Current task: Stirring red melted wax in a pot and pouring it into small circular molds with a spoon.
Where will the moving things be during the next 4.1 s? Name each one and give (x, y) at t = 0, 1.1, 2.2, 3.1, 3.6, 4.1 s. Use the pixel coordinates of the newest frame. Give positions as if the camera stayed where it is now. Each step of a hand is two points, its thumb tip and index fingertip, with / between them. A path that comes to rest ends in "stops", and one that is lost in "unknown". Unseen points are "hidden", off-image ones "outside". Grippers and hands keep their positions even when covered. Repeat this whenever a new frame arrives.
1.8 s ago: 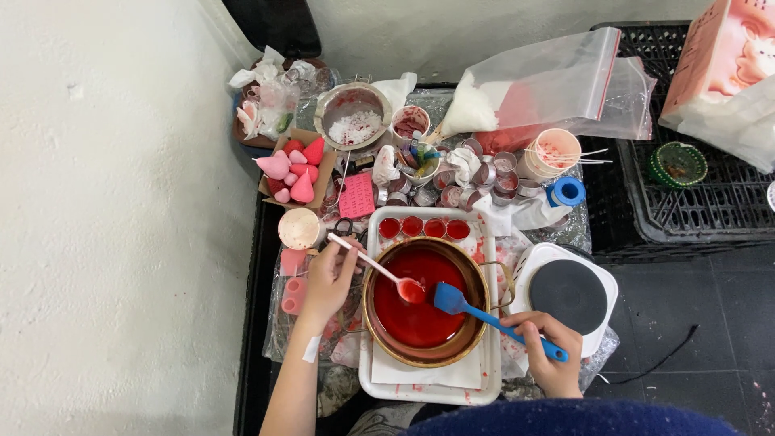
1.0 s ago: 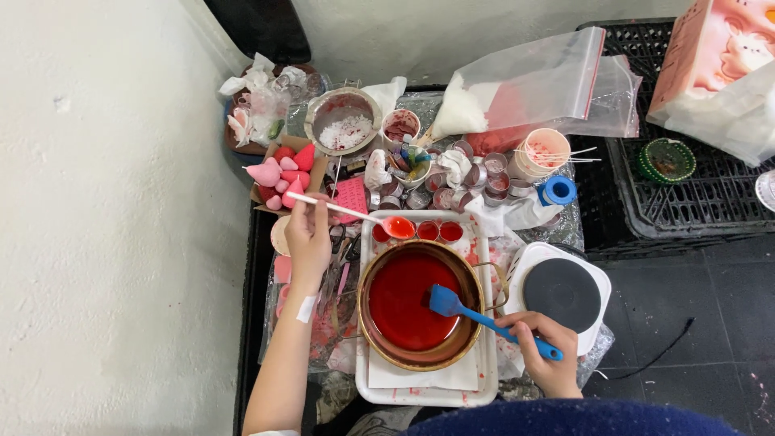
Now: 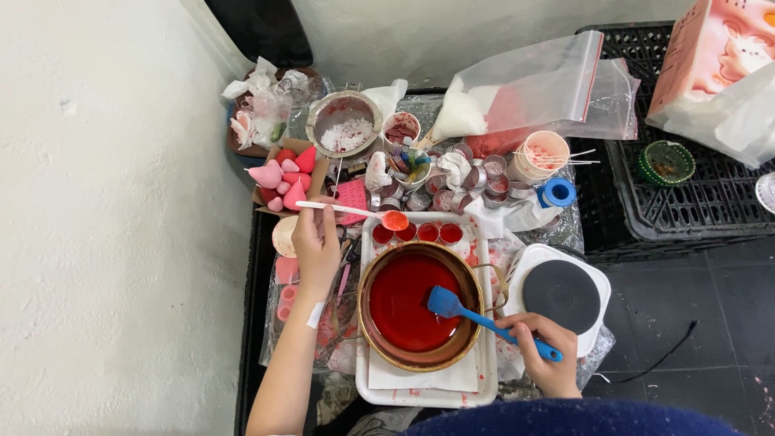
white plastic spoon stained red: (354, 211) (386, 263) (384, 204) (359, 227) (345, 285) (360, 285)
blue silicone spatula: (492, 325) (499, 320) (496, 320) (491, 316) (468, 309) (511, 320)
left hand: (331, 209)/(333, 203) (363, 238)/(370, 238) (363, 202)/(369, 194) (323, 222)/(330, 218) (314, 275)/(322, 271) (336, 273)/(340, 270)
right hand: (518, 323)/(512, 330) (526, 316)/(516, 321) (522, 320)/(516, 328) (519, 303)/(503, 316) (478, 320)/(480, 329) (546, 312)/(530, 323)

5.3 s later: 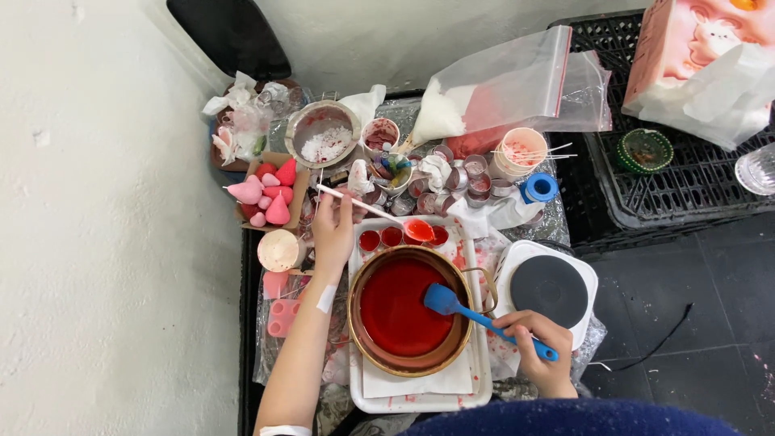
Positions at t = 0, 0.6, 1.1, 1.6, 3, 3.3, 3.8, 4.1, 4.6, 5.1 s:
white plastic spoon stained red: (375, 211) (390, 207) (357, 240) (335, 279) (352, 225) (356, 212) (353, 211) (349, 219) (318, 243) (344, 278)
blue silicone spatula: (488, 323) (486, 323) (451, 339) (479, 325) (486, 322) (484, 320) (482, 319) (452, 330) (460, 325) (463, 318)
left hand: (347, 197)/(352, 193) (367, 197)/(371, 193) (323, 235)/(329, 230) (303, 275)/(311, 271) (321, 217)/(328, 215) (328, 205)/(332, 203) (326, 206)/(330, 201) (314, 215)/(320, 210) (282, 244)/(288, 237) (319, 269)/(325, 265)
right hand: (517, 322)/(508, 329) (512, 323)/(505, 330) (464, 350)/(463, 351) (506, 314)/(492, 327) (522, 318)/(508, 331) (519, 317)/(506, 330) (516, 318)/(504, 329) (469, 335)/(465, 337) (481, 319)/(476, 330) (485, 317)/(480, 325)

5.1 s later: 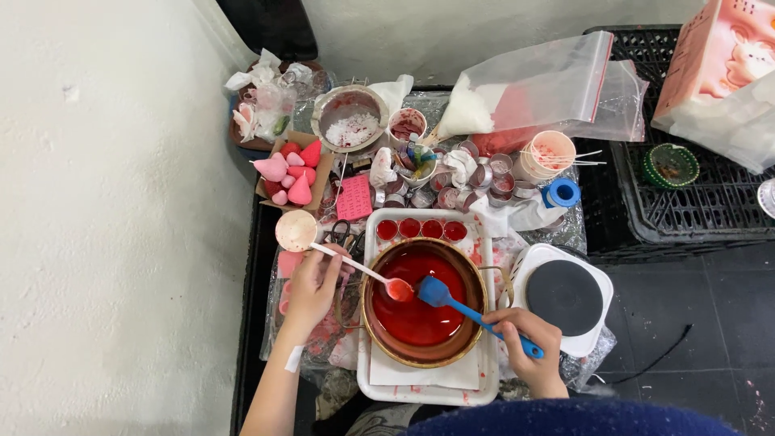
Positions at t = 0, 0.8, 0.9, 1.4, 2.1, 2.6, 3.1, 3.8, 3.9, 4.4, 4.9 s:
white plastic spoon stained red: (362, 268) (355, 202) (358, 200) (350, 208) (337, 273) (338, 303) (283, 299) (291, 290) (294, 288) stops
blue silicone spatula: (480, 319) (481, 319) (481, 318) (486, 323) (479, 331) (453, 315) (448, 326) (448, 332) (467, 334) (463, 326) (472, 347)
left hand: (338, 256)/(343, 252) (329, 192)/(333, 190) (337, 193)/(339, 190) (327, 206)/(332, 200) (307, 269)/(314, 265) (319, 314)/(321, 304) (241, 305)/(249, 297) (251, 305)/(259, 298) (258, 301)/(263, 298) (270, 317)/(277, 320) (346, 308)/(340, 293)
right hand: (502, 319)/(496, 326) (503, 321)/(497, 327) (503, 321)/(496, 327) (516, 317)/(502, 329) (508, 321)/(496, 337) (466, 330)/(465, 332) (471, 325)/(469, 332) (467, 332)/(458, 328) (496, 317)/(480, 322) (476, 334)/(477, 335) (501, 331)/(490, 345)

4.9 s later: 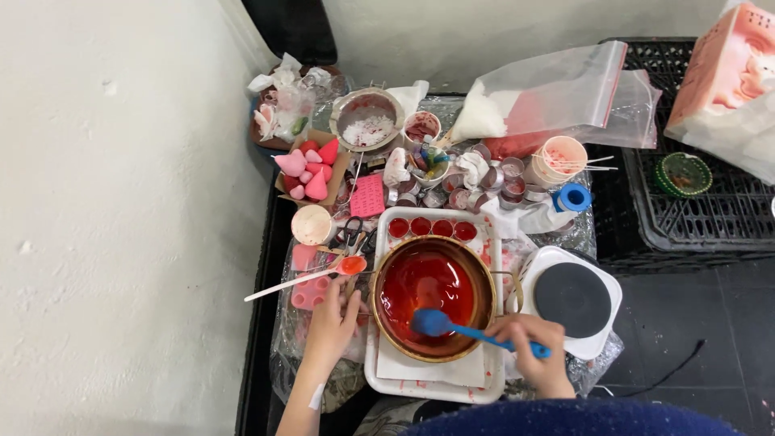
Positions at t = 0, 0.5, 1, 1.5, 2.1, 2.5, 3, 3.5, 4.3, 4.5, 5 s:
blue silicone spatula: (481, 335) (489, 306) (517, 297) (692, 299) (715, 301) (708, 297) (737, 297) stops
brass two-handled pot: (434, 298) (435, 300) (441, 297) (554, 288) (606, 303) (599, 299) stops
small round metal tealight mold: hidden hidden hidden hidden hidden hidden (542, 160) (532, 144) (494, 156) (482, 154) (422, 227)
left hand: (359, 294)/(353, 280) (366, 283)/(368, 269) (367, 267)/(377, 258) (486, 240)/(494, 231) (556, 238)/(556, 228) (539, 180)/(550, 157) (533, 177)/(535, 154) (526, 161)/(528, 127) (505, 162)/(495, 150) (489, 153)/(492, 148) (420, 240)/(426, 230)
right hand: (510, 321)/(498, 336) (499, 316)/(500, 308) (521, 318)/(514, 315) (715, 347)/(655, 319) (742, 331)/(774, 350) (709, 321)/(742, 348) (664, 298)/(705, 293) (621, 279)/(639, 262) (501, 183)/(514, 161) (496, 186)/(515, 175) (502, 191)/(508, 176)

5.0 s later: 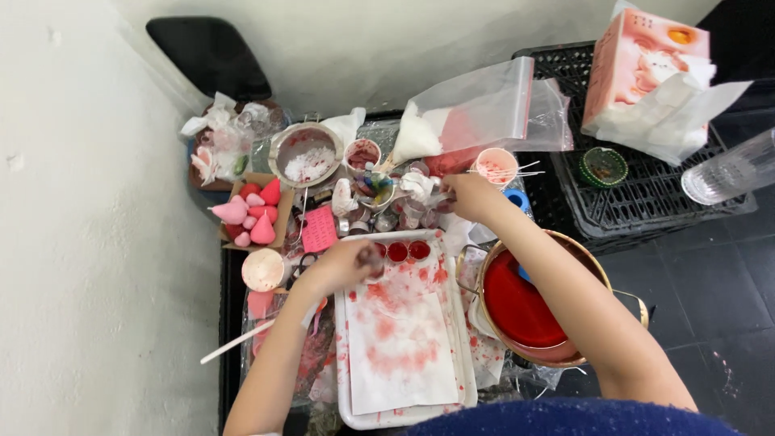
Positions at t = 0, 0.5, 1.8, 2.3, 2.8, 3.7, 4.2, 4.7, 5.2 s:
small round metal tealight mold: (369, 258) (353, 286) stops
small round metal tealight mold: hidden hidden (436, 207) (383, 257) (369, 282) stops
small round metal tealight mold: hidden hidden hidden hidden hidden hidden hidden (417, 229) (419, 274)
left hand: (370, 270)/(375, 259) (353, 283)/(342, 265) (427, 220)/(428, 185) (379, 277)/(372, 259) (368, 299)/(364, 287) (368, 290)/(364, 277) (384, 297)/(386, 279) (389, 297)/(389, 284) (369, 296)/(365, 281)
right hand: (443, 210)/(447, 195) (447, 203)/(451, 188) (438, 205)/(442, 190) (381, 251)/(386, 243) (406, 211)/(404, 205) (406, 232)/(405, 232) (431, 221)/(425, 217) (422, 226)/(420, 219) (418, 257)/(413, 254)

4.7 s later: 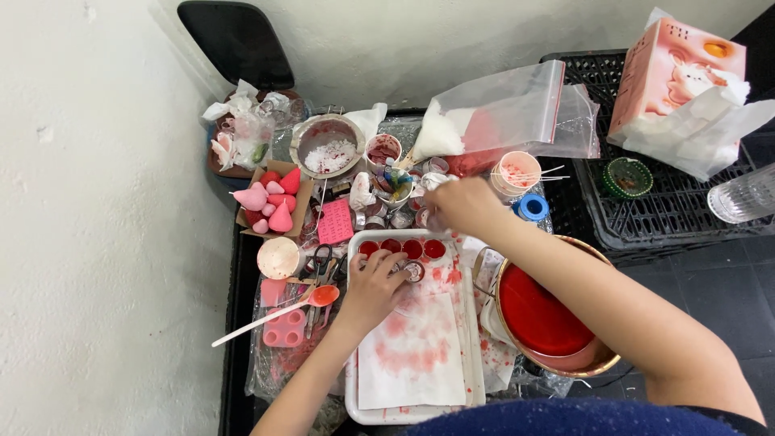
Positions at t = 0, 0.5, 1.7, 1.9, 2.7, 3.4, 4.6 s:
blue silicone spatula: hidden hidden (601, 321) (563, 337) (470, 350) (465, 354) (520, 334)
brass two-handled pot: (561, 306) (561, 306) (537, 326) (494, 340) (398, 347) (407, 345) (407, 348)
small round metal tealight mold: (436, 222) (435, 267) stops
left hand: (405, 288)/(405, 275) (386, 286)/(383, 271) (455, 289)/(468, 285) (408, 307)/(422, 297) (317, 337)/(333, 330) (333, 331)/(337, 318) (235, 320)/(249, 312)
right hand: (441, 219)/(439, 212) (435, 250)/(430, 247) (674, 343)/(662, 331) (638, 345)/(626, 351) (489, 347)/(484, 362) (488, 351)/(483, 363) (568, 351)/(565, 350)

